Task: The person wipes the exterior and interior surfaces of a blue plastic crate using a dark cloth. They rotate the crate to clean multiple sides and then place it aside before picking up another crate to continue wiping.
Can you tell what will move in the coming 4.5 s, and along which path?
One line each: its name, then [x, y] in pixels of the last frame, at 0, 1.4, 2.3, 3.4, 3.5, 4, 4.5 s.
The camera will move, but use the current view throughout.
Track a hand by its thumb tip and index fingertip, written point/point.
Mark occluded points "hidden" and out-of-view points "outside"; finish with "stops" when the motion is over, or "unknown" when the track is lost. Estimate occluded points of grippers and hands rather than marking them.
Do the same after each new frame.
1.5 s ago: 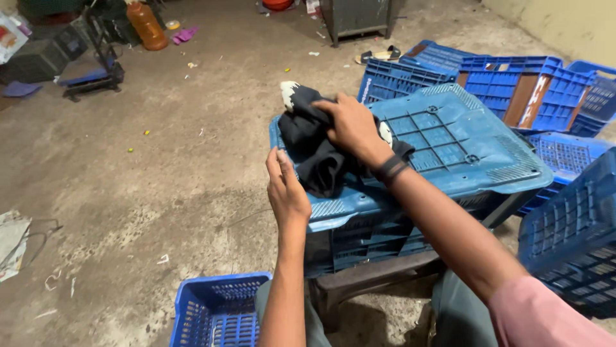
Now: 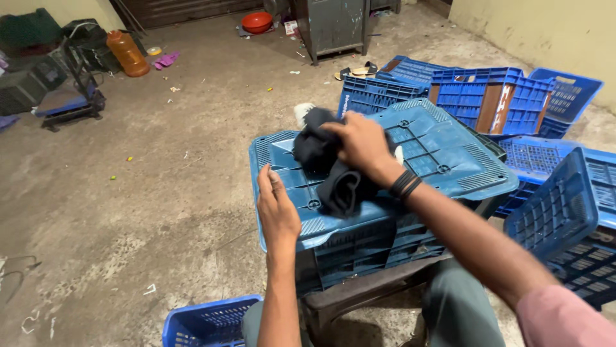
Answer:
dark cloth with white patches: [335, 162] [315, 171] [428, 173] [337, 185] [381, 206] [482, 156] [342, 181]
left hand: [271, 173]/[267, 164] [279, 170]/[269, 158] [281, 174]/[264, 157] [256, 178]/[249, 166] [254, 179]/[251, 166] [270, 174]/[271, 170] [273, 173]/[268, 166]
right hand: [340, 147]/[324, 128] [311, 158]/[292, 143] [430, 180]/[423, 141] [363, 195]/[331, 177] [405, 217]/[370, 190] [474, 146]/[472, 118] [328, 191]/[306, 169]

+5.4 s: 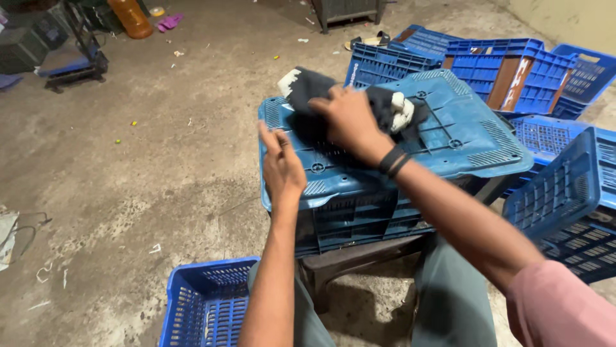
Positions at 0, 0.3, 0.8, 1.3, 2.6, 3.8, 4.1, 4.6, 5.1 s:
dark cloth with white patches: [346, 114] [369, 151] [443, 140] [352, 164] [404, 106] [308, 140] [412, 144] [388, 138] [395, 149]
left hand: [280, 132]/[266, 124] [265, 134]/[247, 123] [275, 132]/[261, 120] [257, 134]/[257, 123] [254, 129]/[254, 122] [240, 141]/[229, 130] [247, 138]/[240, 130] [258, 133]/[248, 124] [252, 135]/[251, 126]
right hand: [333, 123]/[314, 104] [371, 172]/[341, 147] [414, 125]/[410, 97] [356, 174]/[333, 142] [410, 93]/[409, 64] [323, 162]/[287, 150] [433, 160]/[399, 135] [369, 156]/[351, 128] [416, 167]/[387, 138]

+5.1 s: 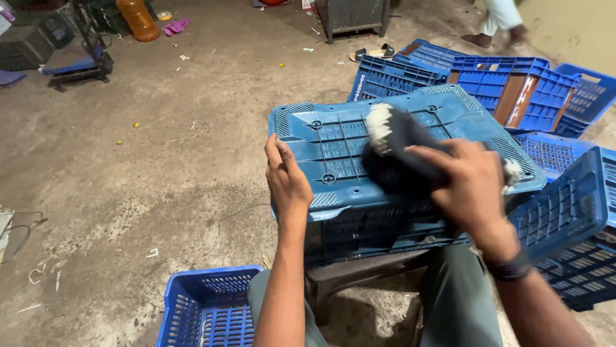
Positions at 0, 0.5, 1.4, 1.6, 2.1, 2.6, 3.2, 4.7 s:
dark cloth with white patches: [424, 162] [404, 167] [311, 136] [340, 159] [468, 145] [333, 172] [456, 127] [455, 107]
left hand: [281, 143]/[274, 133] [271, 143]/[272, 129] [269, 149]/[255, 136] [253, 153]/[249, 142] [258, 144]/[255, 135] [279, 138]/[274, 132] [361, 159]/[332, 137] [297, 130]/[283, 130]
right hand: [444, 182]/[416, 151] [389, 179]/[370, 148] [323, 151]/[293, 137] [373, 186]/[331, 173] [484, 157]/[459, 128] [346, 175]/[316, 148] [471, 116]/[466, 90] [449, 88]/[450, 66]

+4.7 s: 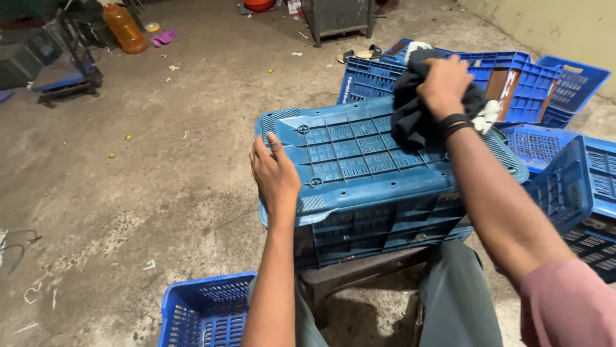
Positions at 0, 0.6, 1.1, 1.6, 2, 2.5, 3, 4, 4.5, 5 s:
dark cloth with white patches: [433, 104] [294, 150] [458, 162] [463, 99] [385, 103] [327, 150] [462, 134] [392, 64] [334, 156] [379, 153]
left hand: [273, 136]/[262, 135] [215, 152]/[241, 142] [224, 148]/[244, 140] [284, 144]/[256, 137] [272, 138]/[253, 142] [251, 145]/[231, 140] [253, 144]/[256, 147] [258, 143]/[263, 156] [258, 142]/[258, 150] [291, 149]/[273, 142]
right hand: [426, 86]/[425, 65] [322, 164]/[284, 158] [491, 175]/[466, 142] [473, 76]/[480, 60] [366, 88]/[363, 69] [337, 177]/[308, 162] [459, 128]/[455, 104] [415, 68]/[408, 27] [330, 151]/[314, 114] [393, 146]/[364, 122]

